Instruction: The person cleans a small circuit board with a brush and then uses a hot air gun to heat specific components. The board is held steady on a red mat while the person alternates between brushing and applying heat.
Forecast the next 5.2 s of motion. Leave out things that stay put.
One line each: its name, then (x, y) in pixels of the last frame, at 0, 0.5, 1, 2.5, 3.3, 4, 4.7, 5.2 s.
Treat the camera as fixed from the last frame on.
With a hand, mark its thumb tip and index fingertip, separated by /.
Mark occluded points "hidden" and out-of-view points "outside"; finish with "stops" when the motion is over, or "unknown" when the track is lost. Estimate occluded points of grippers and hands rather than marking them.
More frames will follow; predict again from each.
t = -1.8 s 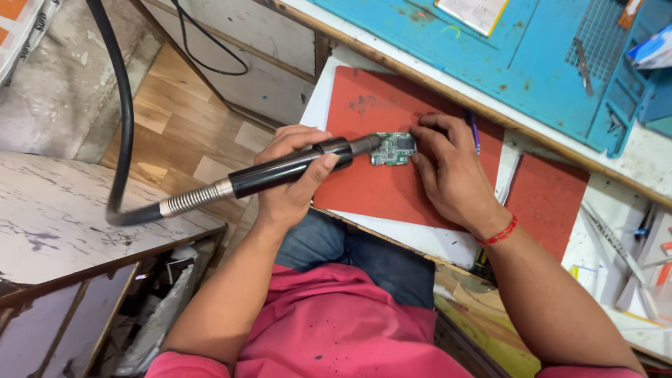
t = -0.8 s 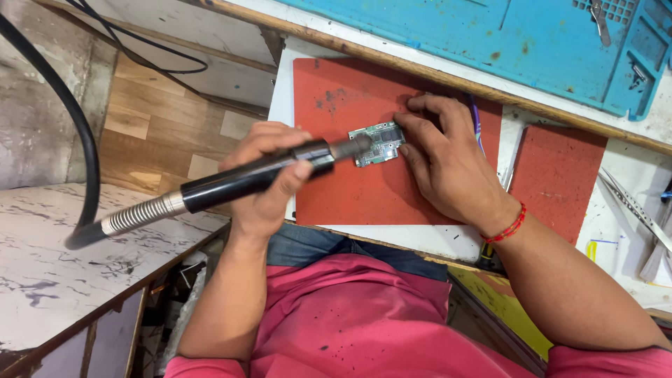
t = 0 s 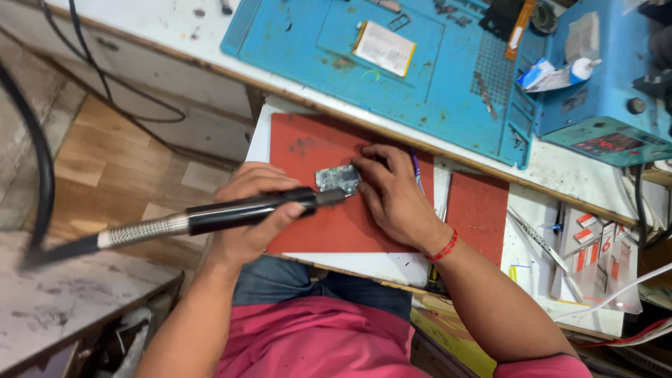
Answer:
left hand: (297, 204)/(287, 183) (298, 206)/(287, 186) (299, 215)/(290, 192) (297, 216)/(287, 193) (285, 198)/(275, 179) (295, 207)/(282, 185) (292, 208)/(281, 188) (283, 198)/(274, 184)

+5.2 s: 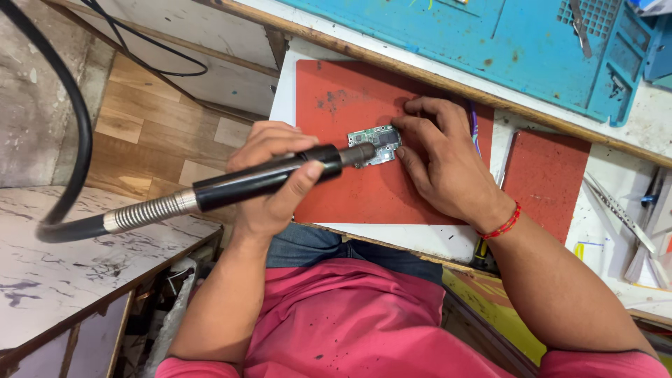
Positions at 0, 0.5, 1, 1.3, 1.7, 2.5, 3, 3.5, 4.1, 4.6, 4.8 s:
black hot air gun: (254, 182) (240, 169) (243, 168) (256, 174) (249, 170) (248, 171) (244, 167) (243, 168) (261, 182) (263, 184) (257, 184)
left hand: (313, 158)/(303, 141) (299, 141)/(293, 125) (305, 149)/(297, 133) (317, 162)/(310, 145) (315, 154)/(303, 137) (314, 154)/(305, 138) (312, 154)/(302, 135) (308, 151)/(296, 130) (326, 168)/(311, 141) (331, 177)/(317, 152) (324, 169)/(311, 147)
right hand: (402, 152)/(400, 122) (446, 317)/(435, 300) (441, 282)/(433, 249) (404, 160)/(399, 124) (398, 153)/(391, 122) (401, 150)/(401, 123) (400, 146)/(391, 116) (405, 138)/(397, 109) (399, 152)/(394, 121) stops

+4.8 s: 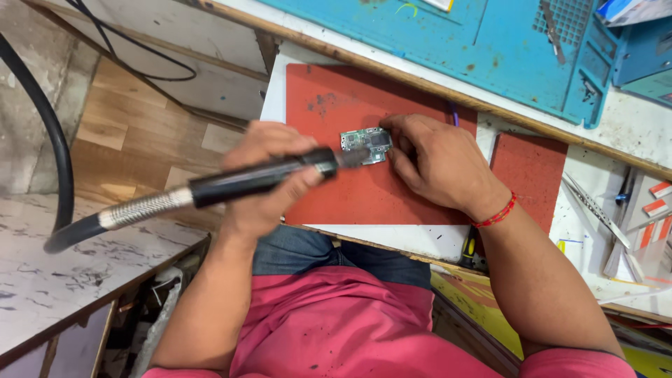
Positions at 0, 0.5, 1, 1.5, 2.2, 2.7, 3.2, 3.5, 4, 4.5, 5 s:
black hot air gun: (250, 182) (234, 168) (235, 172) (244, 174) (238, 164) (246, 182) (248, 165) (259, 174) (250, 177) (259, 176) (261, 189)
small green circuit board: (366, 146) (369, 145) (367, 143) (367, 141) (374, 143) (373, 164) (370, 142) (369, 142) (368, 146) (365, 144) (365, 138)
left hand: (318, 168)/(305, 146) (304, 156)/(293, 136) (306, 160)/(292, 142) (313, 168)/(301, 142) (302, 153)/(294, 134) (312, 157)/(303, 139) (314, 155)/(301, 135) (329, 171)/(316, 144) (316, 157)/(299, 137) (326, 166)/(307, 138) (324, 174)/(307, 146)

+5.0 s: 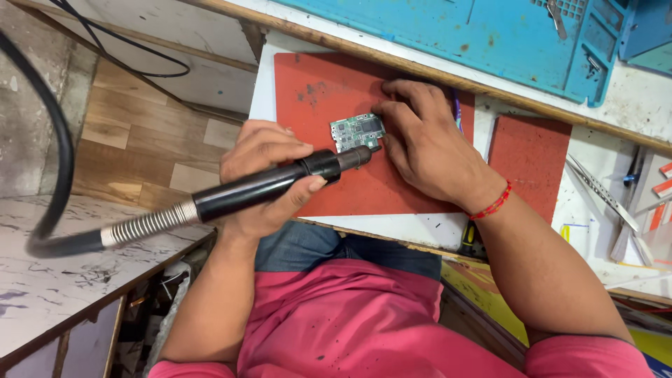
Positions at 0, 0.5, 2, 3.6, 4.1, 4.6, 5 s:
black hot air gun: (254, 190) (256, 188) (236, 179) (258, 188) (255, 186) (248, 191) (241, 185)
small green circuit board: (357, 133) (359, 137) (361, 143) (363, 140) (364, 140) (367, 136) (371, 135)
right hand: (388, 140)/(380, 106) (386, 139)/(380, 107) (393, 144)/(380, 115) (394, 141)/(383, 114) (393, 143)/(383, 113) (383, 160)/(376, 114) (386, 160)/(374, 114)

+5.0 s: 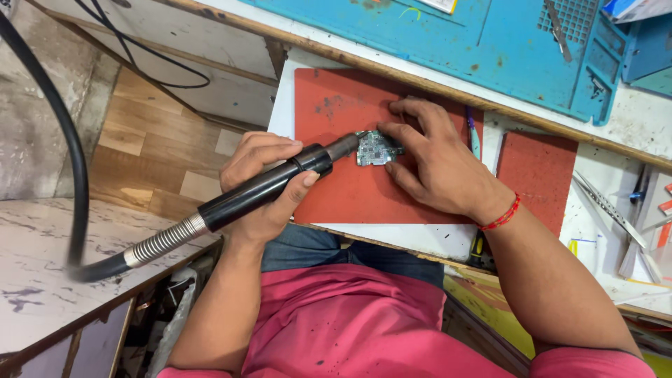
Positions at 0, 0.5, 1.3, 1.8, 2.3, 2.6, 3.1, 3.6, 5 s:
black hot air gun: (256, 192) (260, 204) (255, 192) (251, 185) (253, 188) (265, 198) (270, 199) (265, 198) (255, 189)
small green circuit board: (379, 147) (375, 152) (370, 156) (366, 162) (363, 159) stops
left hand: (317, 179)/(299, 155) (316, 185)/(300, 162) (317, 181)/(300, 159) (318, 179)/(303, 158) (317, 179)/(302, 158) (323, 185)/(308, 164) (327, 188)/(312, 163) (321, 184)/(307, 159) (313, 172)/(298, 152)
right hand: (394, 171)/(382, 127) (406, 170)/(385, 129) (393, 162)/(385, 130) (397, 166)/(382, 136) (391, 164)/(378, 133) stops

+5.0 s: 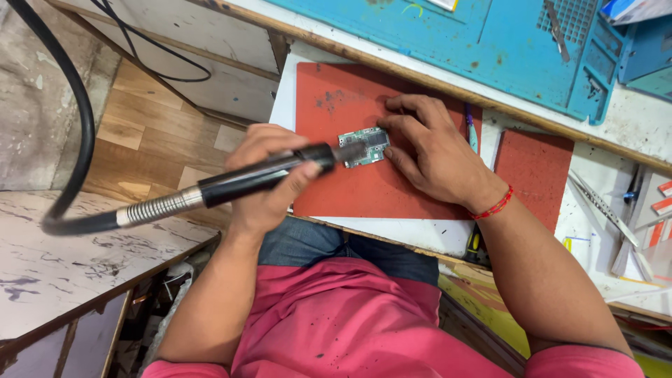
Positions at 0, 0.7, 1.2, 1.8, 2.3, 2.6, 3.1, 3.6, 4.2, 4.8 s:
black hot air gun: (256, 177) (228, 171) (254, 193) (244, 180) (256, 182) (251, 176) (250, 174) (255, 186) (261, 181) (249, 189)
small green circuit board: (364, 147) (360, 112) (371, 152) (372, 150) (371, 155) (367, 152) (365, 150) (363, 150) (366, 154) (363, 147)
left hand: (315, 163)/(300, 142) (281, 152)/(274, 135) (313, 174)/(296, 152) (310, 164)/(291, 148) (319, 172)/(300, 145) (321, 177)/(304, 148) (321, 170)/(301, 145) (325, 183)/(305, 152) (329, 170)/(307, 140) (310, 177)/(295, 155)
right hand: (389, 154)/(383, 123) (373, 141)/(382, 101) (396, 161)/(380, 129) (398, 159)/(382, 130) (399, 159)/(378, 133) (394, 158)/(387, 128) stops

